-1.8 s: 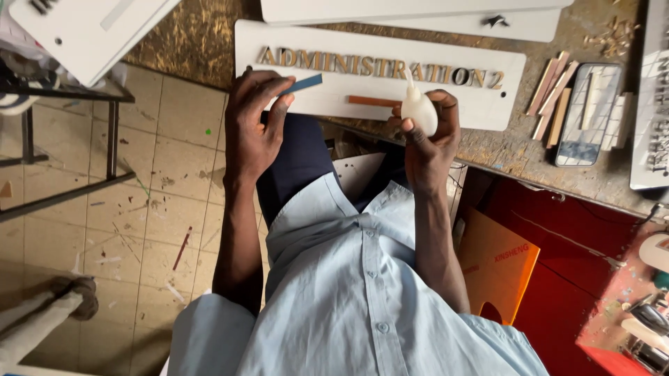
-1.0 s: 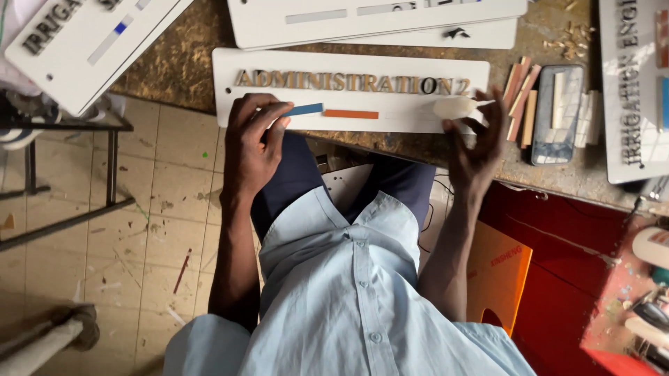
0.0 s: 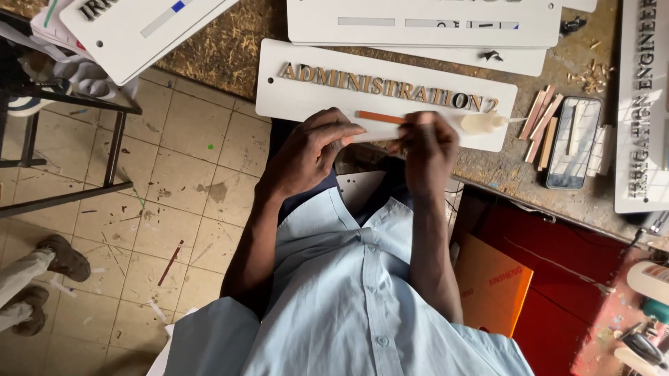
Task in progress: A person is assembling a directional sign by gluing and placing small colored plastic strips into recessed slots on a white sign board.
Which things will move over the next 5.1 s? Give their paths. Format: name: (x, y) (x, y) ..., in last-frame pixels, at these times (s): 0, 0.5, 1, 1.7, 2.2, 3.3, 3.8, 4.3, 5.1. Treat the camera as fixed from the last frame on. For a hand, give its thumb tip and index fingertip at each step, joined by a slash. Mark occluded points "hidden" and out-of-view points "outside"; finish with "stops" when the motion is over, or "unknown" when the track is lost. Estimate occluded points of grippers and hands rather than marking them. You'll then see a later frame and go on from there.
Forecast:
blue plastic strip: (374, 136) (355, 143) (333, 136) (320, 114) (317, 105) (322, 106) stops
left hand: (350, 134)/(368, 131) (328, 134)/(344, 135) (313, 136)/(319, 127) (294, 113)/(298, 108) (294, 100)/(294, 100) (298, 101)/(298, 99) stops
right hand: (425, 116)/(408, 121) (367, 149)/(365, 147) (362, 146)/(353, 134) (350, 118)/(347, 110) (347, 112)/(347, 106) (354, 117)/(348, 107) stops

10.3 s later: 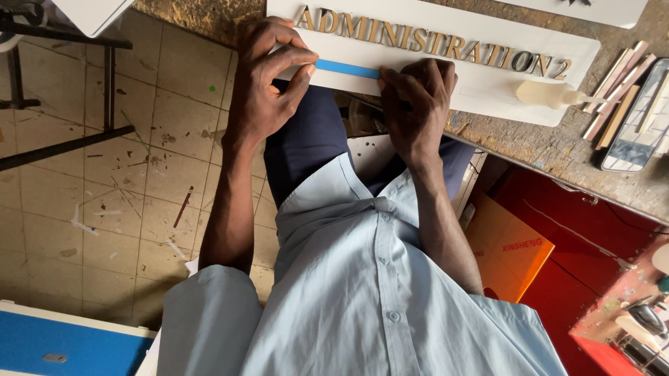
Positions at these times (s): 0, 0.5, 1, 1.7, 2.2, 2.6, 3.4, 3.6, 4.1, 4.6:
left hand: (312, 63)/(316, 62) (312, 62)/(315, 62) (312, 61)/(316, 64) (311, 65)/(317, 61) (309, 64)/(317, 63) (302, 61)/(311, 59) (313, 103)/(328, 85) (312, 104)/(324, 87) (414, 142)/(427, 133) (427, 124)/(440, 122)
right hand: (382, 79)/(381, 73) (381, 80)/(380, 72) (382, 81)/(381, 73) (386, 81)/(384, 68) (398, 81)/(398, 67) (441, 107)/(423, 93) (355, 130)/(365, 89) (405, 128)/(409, 103) (396, 137)/(392, 136) (463, 123)/(463, 117)

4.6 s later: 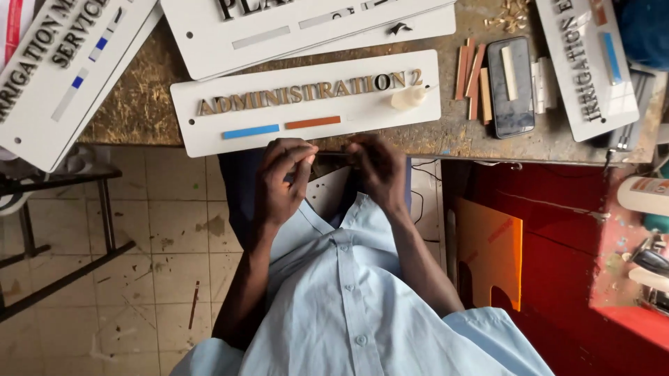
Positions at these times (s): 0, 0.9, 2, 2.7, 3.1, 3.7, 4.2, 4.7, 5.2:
small translucent glue bottle: (408, 98) (413, 105) (410, 103) (418, 106) (438, 108) (418, 114) (380, 117) (381, 115) (417, 110)
white ADMINISTRATION 2 sign board: (308, 103) (308, 103) (308, 103) (308, 103) (308, 103) (297, 109) (270, 109) (266, 108) (262, 116)
left hand: (310, 155)/(318, 151) (337, 143)/(337, 83) (358, 145)/(361, 92) (365, 136)/(363, 95) (388, 159)/(391, 150) (306, 153)/(317, 156) (231, 156)/(245, 158) (231, 153)/(241, 151) (224, 152)/(221, 145)
right hand: (351, 145)/(349, 141) (399, 108)/(421, 97) (397, 105)/(422, 92) (405, 105)/(425, 103) (423, 107)/(440, 101) (400, 118)/(422, 104) (361, 124)/(381, 104) (361, 124)/(382, 106) (399, 116)/(435, 96)

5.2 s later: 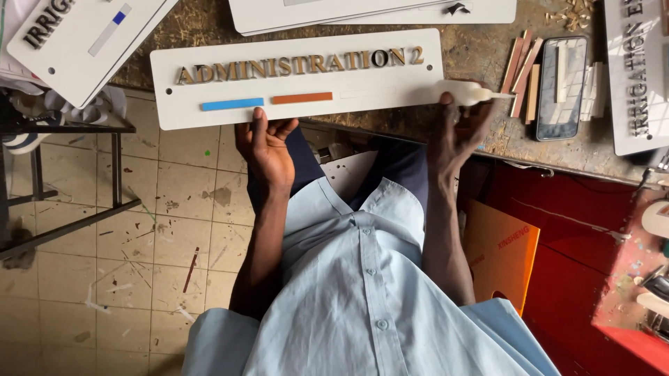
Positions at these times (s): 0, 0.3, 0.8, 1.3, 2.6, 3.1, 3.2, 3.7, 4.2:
small translucent glue bottle: (463, 93) (491, 74) (483, 48) stops
left hand: (257, 110)/(255, 102) (245, 112)/(237, 103) (261, 108)/(261, 113) (270, 105)/(266, 95) (398, 105)/(393, 62) (402, 95)/(397, 51) stops
right hand: (446, 96)/(486, 80) (478, 69)/(509, 61) (488, 61)/(518, 46) (456, 87)/(459, 84) (405, 78)/(406, 78) (406, 82)/(395, 74) (407, 81)/(398, 75) (408, 77)/(407, 81) (405, 80)/(405, 79)

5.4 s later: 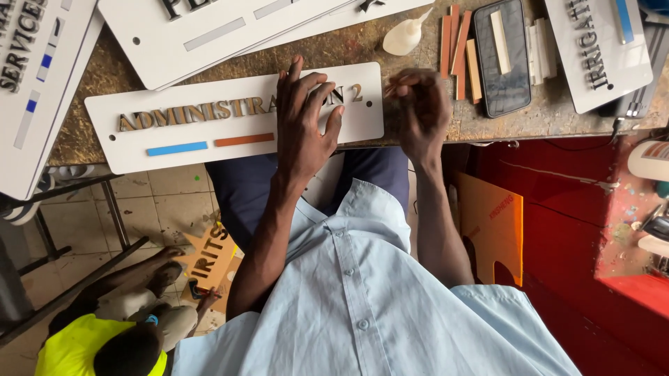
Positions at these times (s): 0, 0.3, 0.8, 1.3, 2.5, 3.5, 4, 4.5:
left hand: (337, 105)/(333, 88) (344, 104)/(342, 88) (348, 99)/(352, 88) (347, 103)/(345, 87) (341, 104)/(345, 92) (347, 104)/(343, 93) (345, 100)/(354, 86) (355, 92)/(358, 94)
right hand: (404, 86)/(401, 86) (438, 64)/(462, 37) (372, 90)/(367, 88) (360, 91)/(362, 97) (353, 92)/(359, 93) (357, 89)/(361, 97) (363, 90)/(362, 94) (373, 89)/(367, 91)

